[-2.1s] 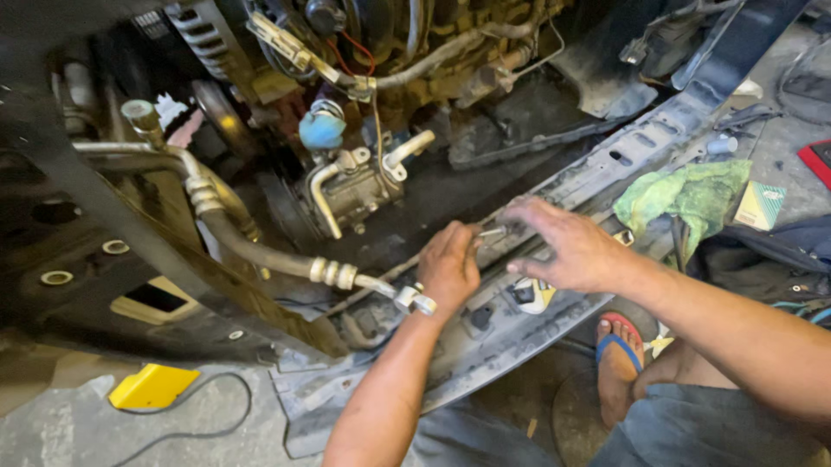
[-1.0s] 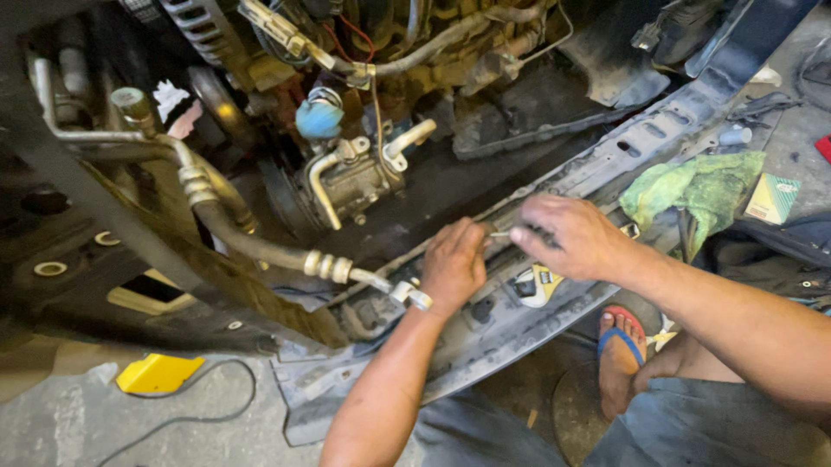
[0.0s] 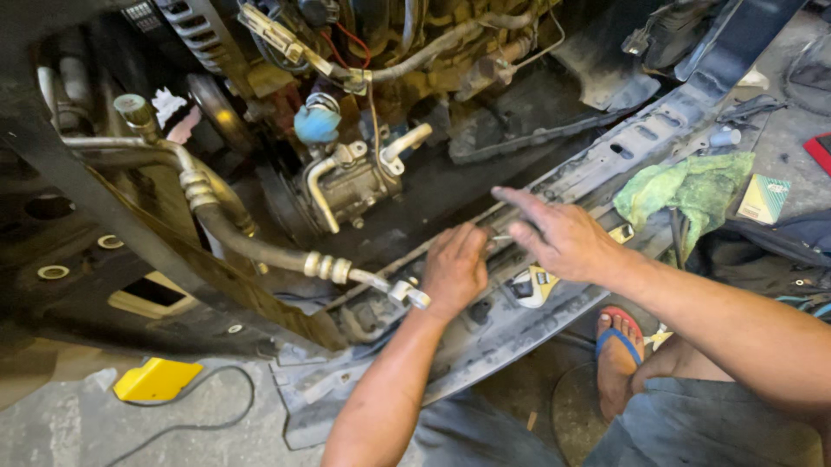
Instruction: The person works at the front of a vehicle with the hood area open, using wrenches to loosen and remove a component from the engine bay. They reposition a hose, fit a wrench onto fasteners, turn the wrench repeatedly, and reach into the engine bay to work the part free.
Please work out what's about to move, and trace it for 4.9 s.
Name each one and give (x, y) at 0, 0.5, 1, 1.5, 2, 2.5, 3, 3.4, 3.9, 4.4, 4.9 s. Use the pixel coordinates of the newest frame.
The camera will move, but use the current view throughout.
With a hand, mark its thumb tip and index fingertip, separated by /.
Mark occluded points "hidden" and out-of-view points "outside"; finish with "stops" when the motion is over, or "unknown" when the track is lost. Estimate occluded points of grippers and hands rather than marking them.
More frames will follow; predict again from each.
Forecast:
long metal bolt: (500, 237) (500, 238) (500, 237) (498, 237) (491, 235) (492, 235) (495, 237) (491, 237) (489, 231) (487, 225) (454, 176)
left hand: (480, 254)/(488, 237) (482, 249)/(486, 238) (482, 251)/(484, 240) (482, 247)/(483, 240) (476, 248)/(480, 236) (479, 248)/(482, 239) (479, 247)/(483, 237) (482, 248)/(482, 240) (483, 251)/(479, 245) (488, 241)/(480, 224) (483, 226)/(454, 221)
right hand: (514, 233)/(505, 189) (507, 245)/(501, 186) (503, 251)/(491, 189) (504, 249)/(483, 207) (496, 239)/(483, 189) (502, 229)/(493, 197) (515, 234)/(505, 196) (501, 236)/(485, 191) (500, 238)/(488, 198) (500, 231)/(496, 224) (464, 195)/(470, 175)

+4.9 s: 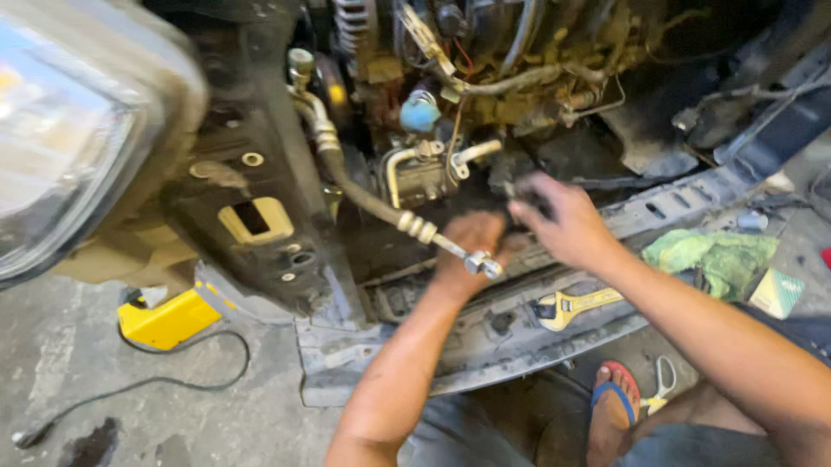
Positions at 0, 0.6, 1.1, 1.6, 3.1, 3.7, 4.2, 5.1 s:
long metal bolt: (509, 192) hidden hidden hidden (508, 230) (517, 239) (519, 243) (512, 238)
left hand: (524, 244)/(498, 233) (421, 183)/(403, 155) (424, 184)/(406, 154) (424, 184)/(404, 156) (510, 237)/(506, 223) (513, 246)/(513, 235) (520, 251)/(518, 239) (513, 247)/(510, 237)
right hand: (515, 210)/(523, 195) (467, 145)/(456, 136) (460, 147)/(445, 133) (442, 149)/(453, 130) (528, 224)/(524, 203) (535, 228)/(529, 224) (540, 228)/(534, 210) (531, 234)/(526, 207)

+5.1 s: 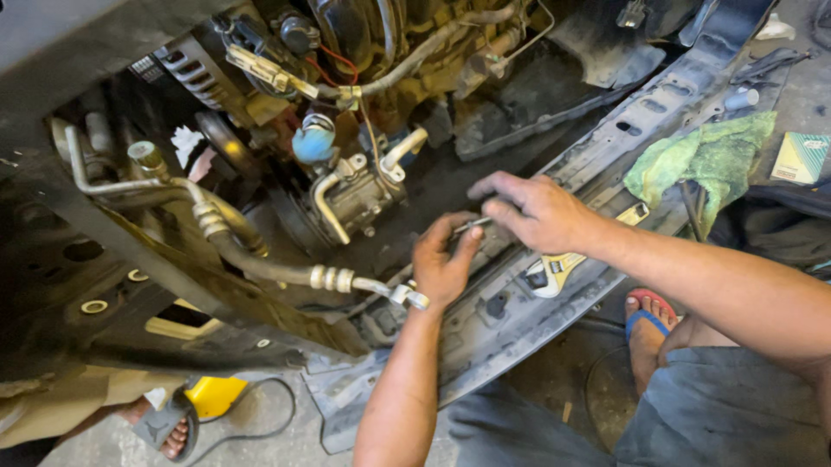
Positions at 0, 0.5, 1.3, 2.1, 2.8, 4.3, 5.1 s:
long metal bolt: (473, 223) (469, 223) (444, 211) hidden hidden hidden hidden
left hand: (477, 230)/(473, 220) (475, 230)/(472, 219) (455, 214)/(451, 205) (348, 205)/(315, 190) stops
right hand: (486, 215)/(475, 187) (485, 213)/(473, 189) (456, 196)/(453, 187) (386, 154)/(375, 151) (360, 155)/(387, 139) (349, 157)/(373, 139) (350, 160)/(371, 135)

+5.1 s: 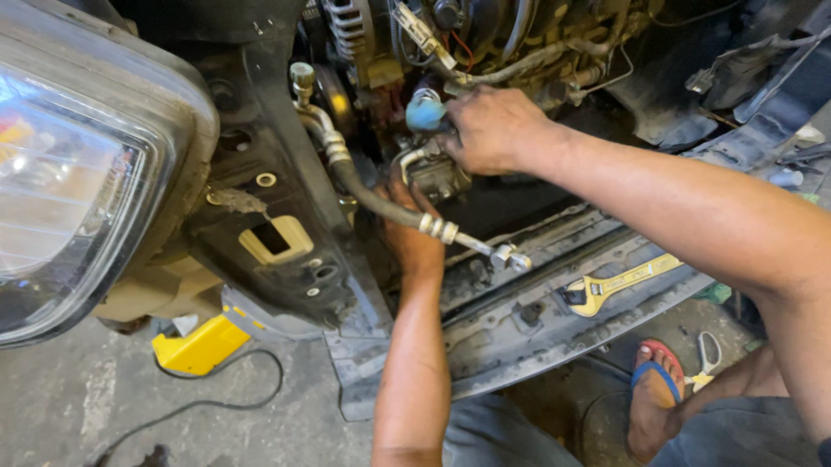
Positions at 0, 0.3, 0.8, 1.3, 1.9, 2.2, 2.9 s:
right hand: (439, 140)/(460, 123) (443, 141)/(452, 114) (446, 144)/(476, 133) (442, 137)/(471, 139) (449, 145)/(476, 142) (439, 152)/(474, 144) (448, 143)/(470, 132)

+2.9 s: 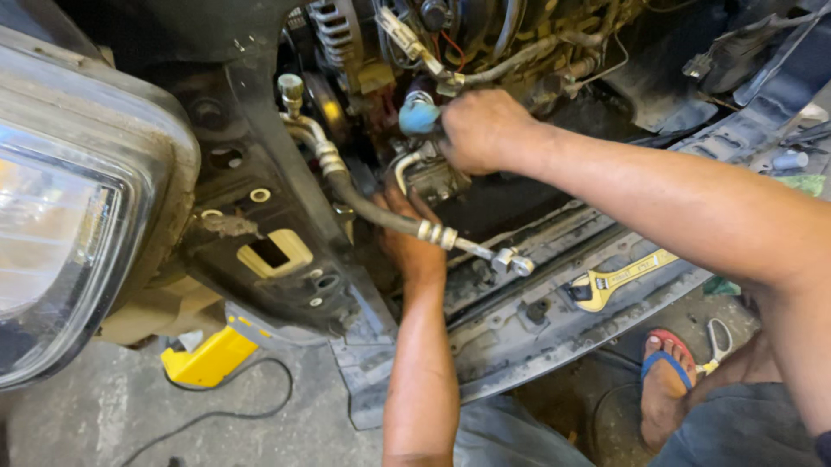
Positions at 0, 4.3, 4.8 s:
left hand: (413, 191)/(391, 174) (459, 180)/(423, 158) (410, 198)/(372, 175)
right hand: (444, 145)/(465, 132) outside outside

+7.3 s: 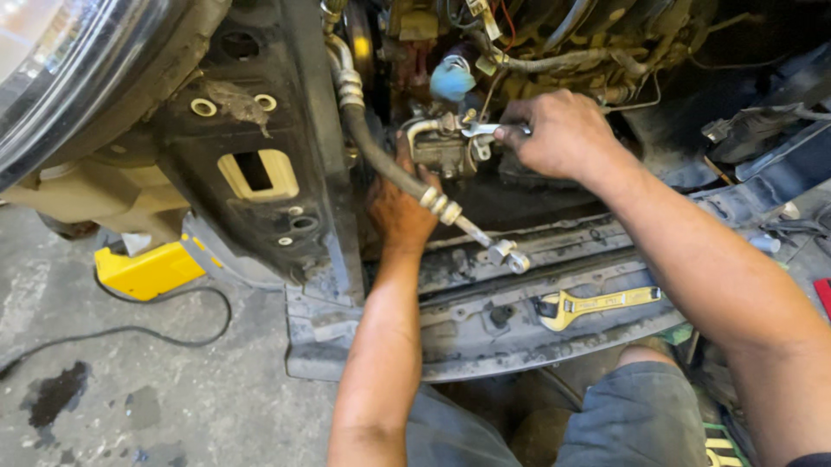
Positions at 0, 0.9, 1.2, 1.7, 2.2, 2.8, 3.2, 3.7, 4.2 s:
small silver combination wrench: (497, 130) (467, 148) (477, 165) (500, 132) (491, 139) (482, 148) (482, 178) (612, 259) (635, 262)
left hand: (425, 168)/(400, 132) (427, 169)/(401, 133) (425, 169)/(400, 134) (423, 168)/(400, 132) (425, 170)/(400, 132) (427, 165)/(401, 133) (419, 164)/(398, 137) (382, 163)/(375, 182) (395, 162)/(385, 168)
right hand: (498, 136)/(507, 122) (464, 159)/(467, 152) (482, 172)/(488, 159) (495, 138)/(504, 126) (484, 140)/(493, 131) (489, 161)/(491, 128) (496, 202)/(492, 174) (621, 294)/(593, 278) (631, 276)/(638, 268)

